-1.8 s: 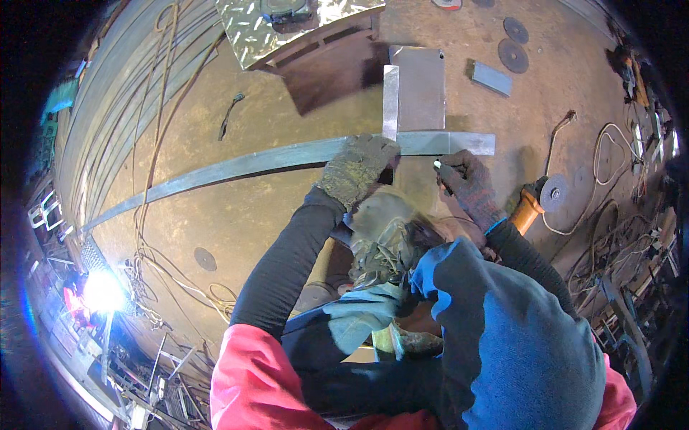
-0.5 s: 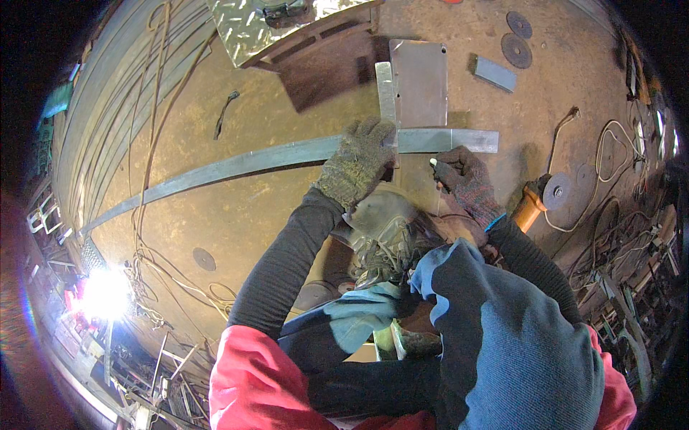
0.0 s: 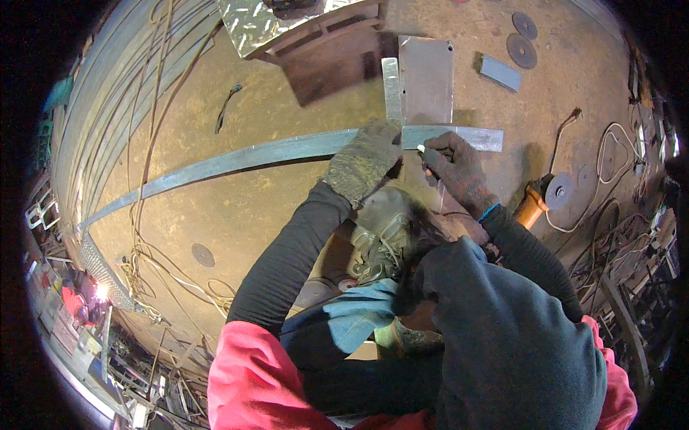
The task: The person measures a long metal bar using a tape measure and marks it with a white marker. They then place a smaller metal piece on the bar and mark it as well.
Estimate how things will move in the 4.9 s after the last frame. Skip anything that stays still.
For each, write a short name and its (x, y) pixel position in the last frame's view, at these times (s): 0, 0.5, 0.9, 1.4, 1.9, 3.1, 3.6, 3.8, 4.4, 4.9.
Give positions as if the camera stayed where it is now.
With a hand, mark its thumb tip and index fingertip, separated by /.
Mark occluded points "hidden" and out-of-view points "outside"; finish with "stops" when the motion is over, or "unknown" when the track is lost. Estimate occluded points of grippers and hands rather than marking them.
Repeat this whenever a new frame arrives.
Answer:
white chalk marker: (421, 148) (427, 150) (431, 148) (435, 150) (432, 149) (436, 152) stops
left hand: (391, 164)/(399, 149) (391, 159)/(399, 145) (392, 162)/(401, 146) (393, 162)/(402, 145) (397, 161)/(406, 143) (398, 119)/(389, 105) stops
right hand: (425, 153)/(427, 150) (430, 153)/(433, 150) (434, 154)/(436, 149) (437, 153)/(440, 152) (435, 154)/(437, 150) (439, 156)/(441, 153) stops

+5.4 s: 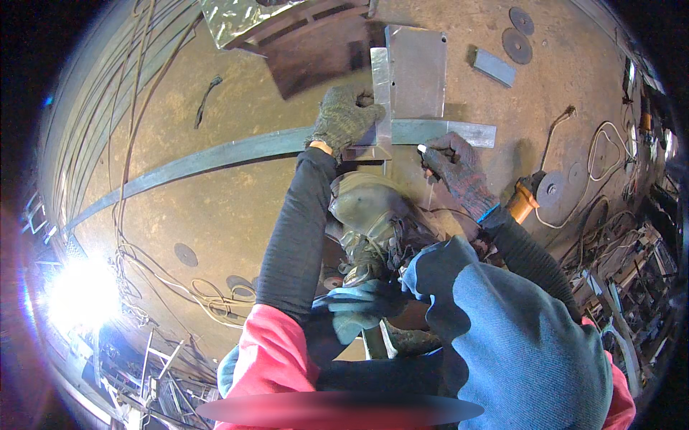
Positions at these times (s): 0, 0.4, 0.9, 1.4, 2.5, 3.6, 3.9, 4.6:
steel try square: (383, 107) (383, 106) (384, 103) (384, 103) (371, 101) (174, 205) (242, 166) (326, 160)
white chalk marker: (422, 148) (411, 141) (396, 121) (393, 120) hidden hidden hidden hidden
left hand: (382, 112)/(375, 98) (382, 111)/(373, 99) (383, 111)/(372, 98) (385, 112)/(374, 102) (365, 115)/(354, 111) (186, 238)/(169, 208) (241, 188)/(237, 167) (310, 189)/(312, 163)
right hand: (426, 154)/(428, 150) (417, 143)/(417, 143) (399, 123)/(403, 125) (397, 124)/(403, 126) (490, 209)/(483, 200) (559, 242)/(551, 233) (570, 222)/(561, 214) outside

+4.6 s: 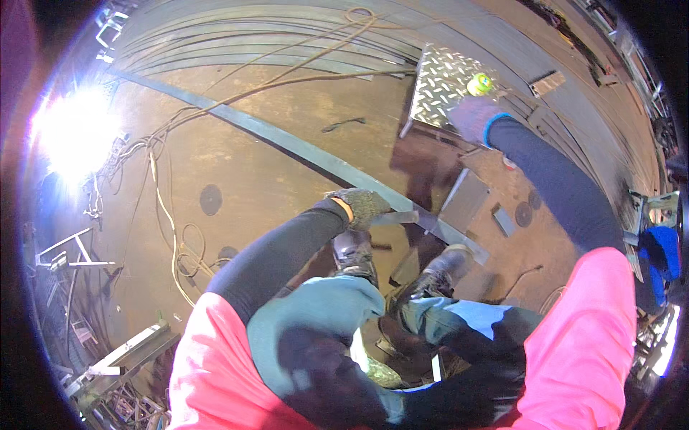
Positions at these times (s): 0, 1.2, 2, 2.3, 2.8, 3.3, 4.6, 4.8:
steel try square: (392, 218) (405, 187) (391, 186) (394, 184) (405, 191) stops
white chalk marker: hidden hidden (376, 285) (380, 287) (394, 284) stops
dark tape measure: (459, 116) hidden hidden hidden (409, 306) (409, 311) (415, 311) (414, 310)
left hand: (372, 228)/(381, 215) (403, 189)/(401, 180) (387, 188)/(387, 182) (391, 193)/(391, 184) (401, 191)/(399, 185) (402, 192)/(399, 184) (402, 195)/(404, 185) (404, 192)/(405, 182)
right hand: (465, 131)/(461, 125) (385, 307)/(388, 298) (385, 294)/(383, 282) (389, 301)/(388, 291) (398, 291)/(399, 285) stops

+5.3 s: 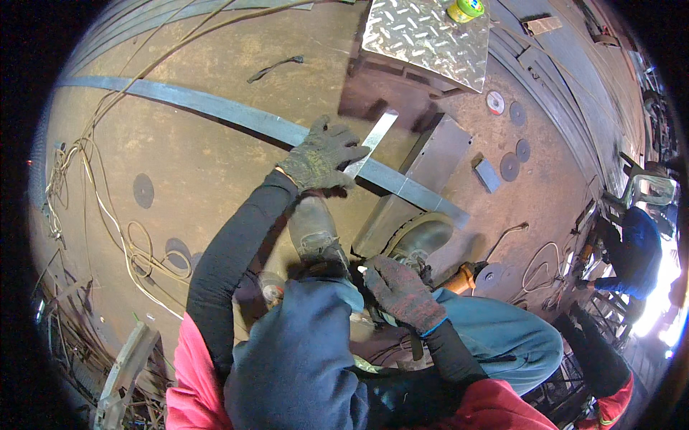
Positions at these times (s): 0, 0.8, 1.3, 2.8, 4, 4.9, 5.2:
dark tape measure: (384, 312) (384, 313) (384, 311) (383, 312) (383, 313) (384, 314) (376, 290)
left hand: (348, 179)/(365, 150) (344, 181)/(366, 170) (346, 181)/(362, 172) stops
right hand: (368, 278)/(370, 268) (368, 278)/(369, 268) (368, 277)/(370, 269) (368, 281)/(370, 264) (368, 278)/(368, 269) (368, 281)/(369, 271) (371, 258)/(369, 257)

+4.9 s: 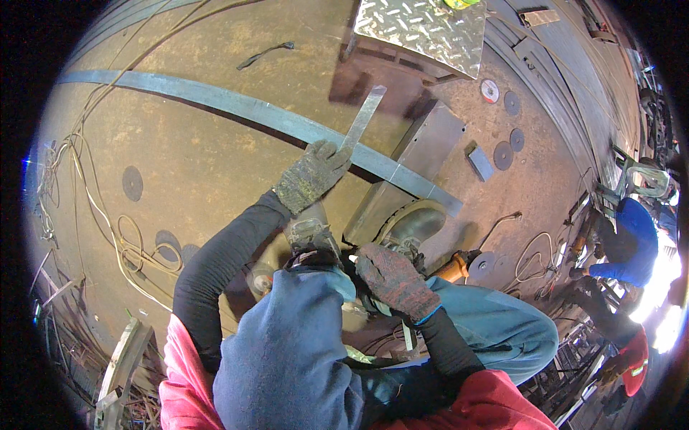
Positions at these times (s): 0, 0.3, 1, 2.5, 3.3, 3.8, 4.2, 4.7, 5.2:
steel try square: (357, 128) (358, 127) (364, 125) (365, 125) (362, 125) (349, 136) (344, 139) (266, 102) (309, 116)
white chalk marker: (353, 258) (356, 244) (369, 142) (366, 140) (363, 169) (372, 157) stops
dark tape measure: (377, 303) (368, 279) hidden hidden hidden hidden hidden hidden hidden
left hand: (332, 177)/(347, 162) (334, 175)/(349, 161) (345, 167)/(356, 150) (345, 165)/(358, 153) (343, 163)/(358, 147) (332, 169)/(332, 158) (328, 171)/(327, 165) (261, 144)/(261, 127) (284, 164)/(292, 151)
right hand: (360, 269)/(361, 259) (363, 246)/(361, 245) (371, 145)/(369, 147) (368, 142)/(370, 145) (367, 172)/(366, 171) (373, 163)/(374, 158) (372, 154)/(374, 151) (368, 155)/(371, 152) (368, 160)/(370, 156)

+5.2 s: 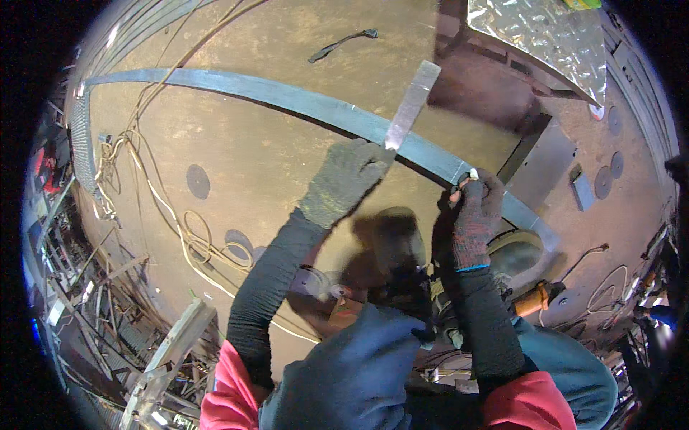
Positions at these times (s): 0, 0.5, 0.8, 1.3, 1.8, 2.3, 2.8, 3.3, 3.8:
white chalk marker: (474, 173) (365, 232) (356, 236) stops
left hand: (373, 176)/(384, 163) (370, 172)/(380, 159) (371, 167)/(388, 146) (376, 167)/(391, 151) stops
right hand: (471, 180)/(472, 175) (375, 245)/(369, 222) (367, 252)/(358, 236) (354, 276)/(362, 231) (370, 248)/(365, 232) (371, 248)/(364, 229) (370, 255)/(367, 227) stops

